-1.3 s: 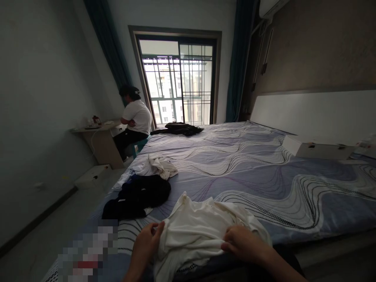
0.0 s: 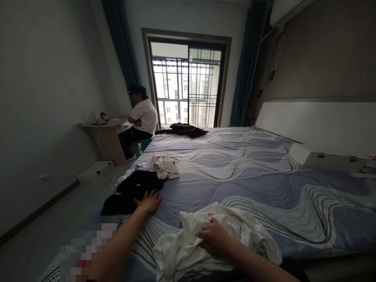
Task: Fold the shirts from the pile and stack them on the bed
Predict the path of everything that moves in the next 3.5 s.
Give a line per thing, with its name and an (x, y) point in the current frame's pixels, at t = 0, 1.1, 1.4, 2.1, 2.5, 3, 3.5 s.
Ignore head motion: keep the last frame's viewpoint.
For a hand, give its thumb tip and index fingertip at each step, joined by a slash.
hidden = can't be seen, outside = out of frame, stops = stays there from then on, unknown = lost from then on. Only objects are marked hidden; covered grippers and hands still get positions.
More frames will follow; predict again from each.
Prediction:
white T-shirt with small chest logo: (214, 239) (211, 245) (205, 230) (195, 235) (193, 233) (195, 229) (199, 226)
left hand: (162, 196)/(162, 191) (179, 232)/(177, 221) (157, 196)/(159, 203) (150, 203)/(149, 206) (160, 201)/(161, 201) (173, 194)/(171, 195) (177, 194)/(176, 197)
right hand: (201, 247)/(201, 245) (221, 221)/(225, 224) (223, 186)/(227, 186) (232, 208)/(233, 208) (228, 200)/(230, 193) (229, 193)/(227, 192) (231, 191)/(231, 193)

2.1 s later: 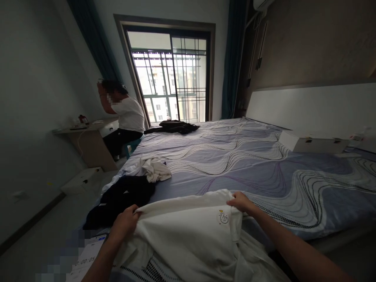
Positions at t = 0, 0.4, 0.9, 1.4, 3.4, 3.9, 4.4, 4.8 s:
white T-shirt with small chest logo: (191, 239) (189, 237) (191, 232) (195, 228) (193, 187) (190, 203) (188, 214) (186, 224)
left hand: (139, 212)/(139, 215) (151, 208)/(153, 207) (165, 199)/(163, 199) (169, 198)/(168, 200) unknown
right hand: (228, 204)/(228, 204) (222, 196)/(224, 189) (224, 190)/(221, 188) (226, 187)/(226, 189) (200, 217)/(190, 227) (229, 220)/(223, 225) (215, 270)/(214, 272) (221, 234)/(218, 229)

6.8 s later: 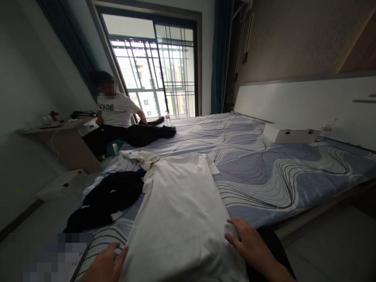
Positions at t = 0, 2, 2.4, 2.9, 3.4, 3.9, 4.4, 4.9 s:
white T-shirt with small chest logo: (179, 219) (194, 191) (188, 203) (190, 208) (194, 216) (189, 201) (196, 194) (194, 196)
left hand: (130, 244)/(126, 246) (181, 161)/(176, 159) (156, 177)/(149, 179) (143, 239)/(142, 249) unknown
right hand: (227, 233)/(224, 224) (213, 159)/(212, 155) (216, 193)/(217, 182) (241, 221)/(242, 232) (256, 240)/(259, 230) (201, 197)/(202, 186) (226, 160)/(230, 160) (246, 152)/(251, 153)

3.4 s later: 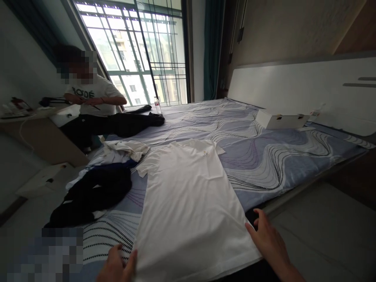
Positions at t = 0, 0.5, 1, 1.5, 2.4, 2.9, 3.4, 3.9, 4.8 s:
white T-shirt with small chest logo: (188, 204) (183, 189) (189, 182) (188, 184) (188, 190) (191, 194) (193, 198) (188, 194) (189, 173)
right hand: (246, 221)/(249, 211) (194, 186)/(195, 174) (219, 147)/(223, 148) (238, 139)/(243, 140) (226, 220)/(231, 227) (248, 223)/(242, 230) (257, 234)/(251, 222) (192, 176)/(192, 166) (207, 138)/(207, 139)

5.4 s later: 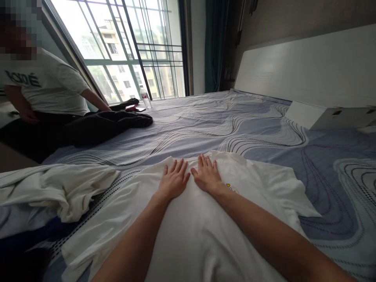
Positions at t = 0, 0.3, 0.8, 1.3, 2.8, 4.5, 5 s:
white T-shirt with small chest logo: (194, 227) (192, 241) outside outside (187, 273) outside (184, 281)
left hand: (189, 174)/(188, 163) (163, 193)/(158, 179) (113, 263)/(112, 235) (112, 265)/(112, 236) (110, 269)/(112, 239) (87, 232)/(77, 232) (73, 211)/(69, 207)
right hand: (190, 170)/(198, 158) (210, 181)/(217, 167) (294, 198)/(302, 191) (303, 182)/(304, 189) (231, 168)/(228, 157) (223, 229)/(224, 203) (224, 229)/(224, 203)

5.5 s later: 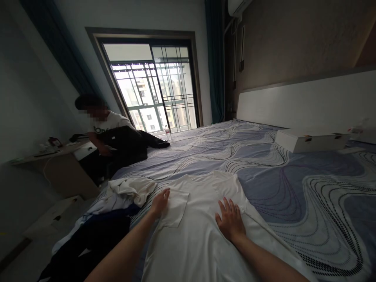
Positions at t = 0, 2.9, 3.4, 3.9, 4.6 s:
white T-shirt with small chest logo: (200, 231) outside outside outside (209, 249)
right hand: (218, 215)/(220, 202) outside unknown

